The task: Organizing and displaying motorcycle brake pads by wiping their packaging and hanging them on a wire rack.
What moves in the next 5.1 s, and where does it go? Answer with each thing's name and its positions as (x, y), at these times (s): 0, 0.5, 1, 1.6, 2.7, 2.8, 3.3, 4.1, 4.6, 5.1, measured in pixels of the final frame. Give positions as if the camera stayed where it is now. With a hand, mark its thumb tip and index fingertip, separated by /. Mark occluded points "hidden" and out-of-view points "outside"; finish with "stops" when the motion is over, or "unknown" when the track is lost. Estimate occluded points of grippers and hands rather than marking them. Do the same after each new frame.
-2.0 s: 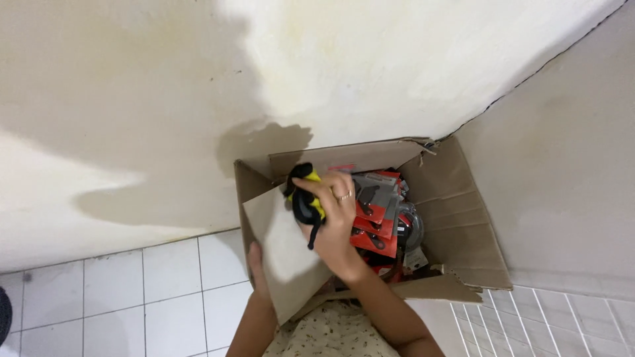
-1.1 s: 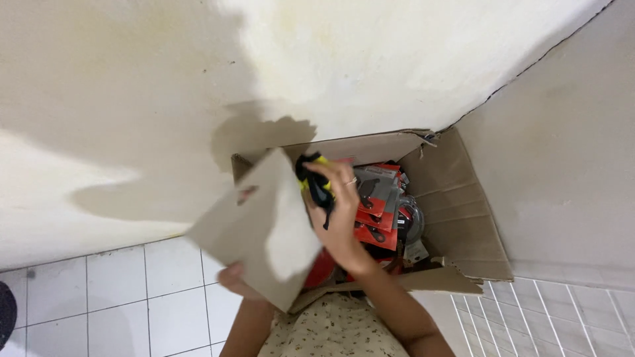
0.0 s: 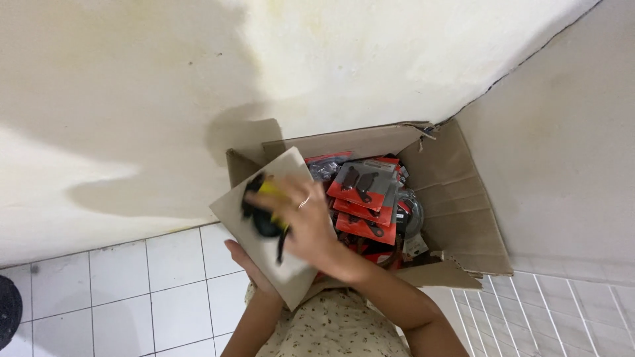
red and gray Yamaha brake pad package: (278, 226) (294, 234) (299, 237) (296, 241) (301, 235) (298, 231) (291, 230) (260, 221) (301, 236) (289, 230)
yellow and black cloth: (266, 206) (260, 245) (267, 235) (300, 205) (293, 210) (292, 243) (292, 237) (329, 215) (316, 195) (303, 217)
left hand: (226, 240)/(253, 204) (244, 222)/(247, 208) (289, 186)/(313, 171) (278, 211)/(295, 202) (263, 209)/(291, 203) (261, 210)/(288, 207) (240, 217)/(278, 206) (223, 231)/(250, 198) (263, 245)/(298, 221) (264, 255)/(297, 222)
right hand: (257, 231)/(250, 205) (239, 243)/(237, 231) (251, 236)/(245, 227) (293, 216)/(275, 203) (287, 222)/(266, 221) (279, 255)/(262, 254) (284, 248)/(269, 241) (323, 232)/(318, 208) (301, 211)/(303, 183) (289, 221)/(289, 198)

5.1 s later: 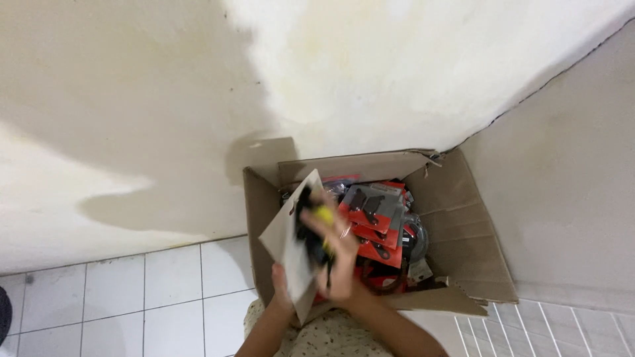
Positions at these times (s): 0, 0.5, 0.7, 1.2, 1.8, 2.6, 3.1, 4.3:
red and gray Yamaha brake pad package: (296, 243) (290, 227) (303, 251) (295, 243) (271, 232) (274, 238) (275, 221) (259, 224)
yellow and black cloth: (316, 228) (292, 260) (329, 212) (327, 190) (306, 220) (330, 206) (317, 249) (317, 237)
left hand: (271, 266)/(303, 235) (300, 266)/(322, 230) (310, 277)/(308, 247) (284, 280)/(286, 255) (252, 264)/(262, 220) (252, 256)/(261, 225) (292, 271)/(266, 209) (259, 235)/(271, 191)
right hand: (302, 232)/(302, 210) (290, 265)/(288, 236) (316, 250)/(310, 217) (321, 203)/(316, 181) (295, 233)/(293, 209) (319, 221)/(321, 201) (310, 257)/(310, 241) (322, 244)/(311, 215)

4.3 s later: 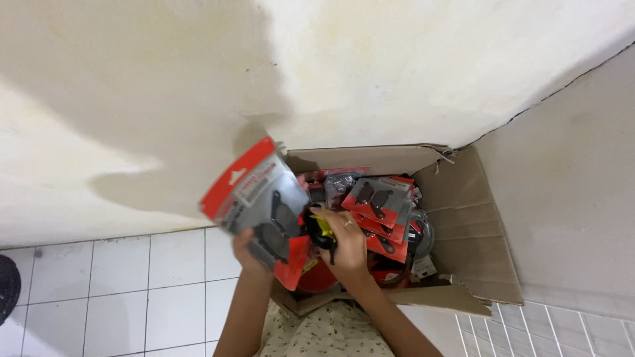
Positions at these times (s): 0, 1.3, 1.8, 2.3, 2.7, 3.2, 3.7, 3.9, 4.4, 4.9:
red and gray Yamaha brake pad package: (262, 213) (281, 224) (279, 224) (299, 235) (316, 242) (303, 242) (304, 244) (312, 230) (292, 224) (297, 231)
yellow and black cloth: (319, 230) (274, 238) (309, 267) (314, 227) (309, 212) (311, 175) (309, 175) (281, 219) (330, 216) (353, 193)
left hand: (261, 224)/(275, 181) (229, 232)/(264, 204) (223, 219)/(291, 182) (267, 238)/(307, 210) (300, 259)/(323, 232) (291, 257)/(313, 233) (282, 250)/(304, 233) (287, 248)/(304, 238) (285, 268)/(298, 232) (266, 247)/(294, 224)
right hand: (324, 237)/(315, 208) (273, 240)/(265, 219) (305, 263)/(299, 252) (311, 240)/(304, 213) (300, 220)/(300, 198) (302, 186)/(304, 171) (307, 185)/(308, 161) (281, 237)/(283, 207) (317, 267)/(330, 226) (338, 208)/(338, 198)

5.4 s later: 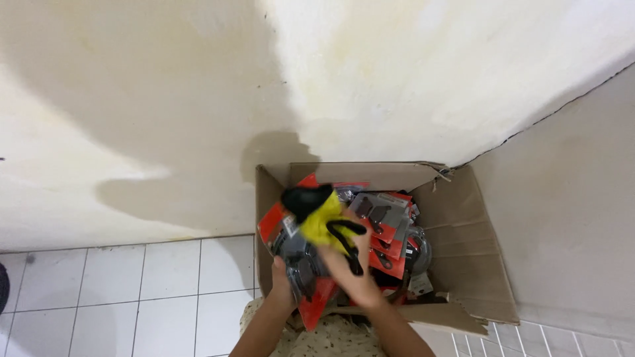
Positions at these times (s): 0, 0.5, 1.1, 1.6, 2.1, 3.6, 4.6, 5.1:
red and gray Yamaha brake pad package: (300, 253) (313, 259) (281, 240) (271, 233) (275, 225) (311, 249) (306, 254) (297, 225)
yellow and black cloth: (321, 218) (311, 225) (316, 235) (316, 256) (319, 267) (300, 227) (344, 191) (284, 254)
left hand: (272, 251)/(299, 233) (277, 246)/(310, 238) (273, 256)/(298, 232) (250, 240)/(282, 198) (222, 241)/(271, 189) (268, 240)/(301, 225) (281, 260)/(304, 239) (256, 237)/(280, 221)
right hand: (312, 239)/(317, 225) (307, 236)/(323, 221) (315, 239)/(319, 229) (315, 256)/(319, 238) (316, 281)/(323, 254) (302, 238)/(308, 217) (340, 202)/(346, 193) (304, 250)/(300, 239)

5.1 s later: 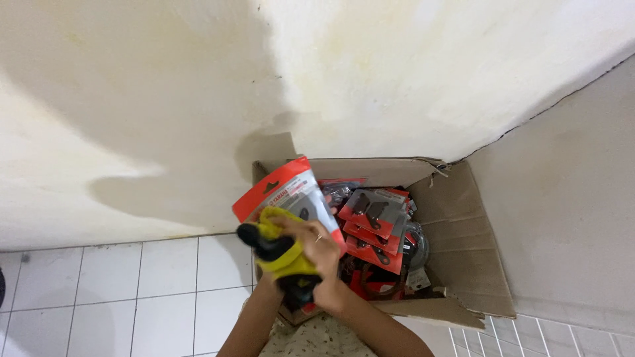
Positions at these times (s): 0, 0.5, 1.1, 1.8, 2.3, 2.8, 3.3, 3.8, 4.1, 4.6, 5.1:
red and gray Yamaha brake pad package: (293, 223) (290, 238) (298, 226) (322, 247) (275, 220) (396, 271) outside hidden hidden hidden hidden
yellow and black cloth: (280, 253) (288, 258) (300, 259) (353, 219) (349, 253) hidden hidden hidden hidden hidden hidden
left hand: (251, 235)/(276, 220) (244, 230)/(285, 208) (253, 232)/(295, 211) (295, 236)/(319, 229) (250, 225)/(269, 211) unknown
right hand: (300, 248)/(296, 238) (301, 241)/(285, 236) (294, 268)/(299, 246) (340, 233)/(351, 216) (344, 296)/(356, 282) unknown

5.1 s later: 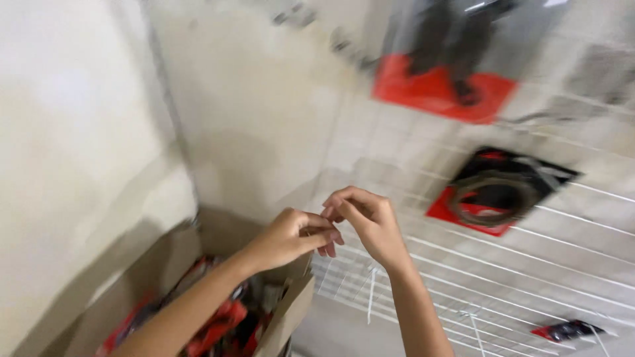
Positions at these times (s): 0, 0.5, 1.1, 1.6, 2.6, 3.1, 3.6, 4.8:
yellow and black cloth: hidden (165, 328) (162, 346) outside outside (165, 337) outside outside
left hand: (331, 233)/(336, 239) (157, 300)/(165, 297) outside/(94, 350) outside outside outside outside outside
right hand: (340, 197)/(331, 203) (179, 275)/(184, 274) (177, 348)/(154, 334) outside/(151, 322) (201, 326)/(197, 319) (216, 282)/(220, 279) outside outside

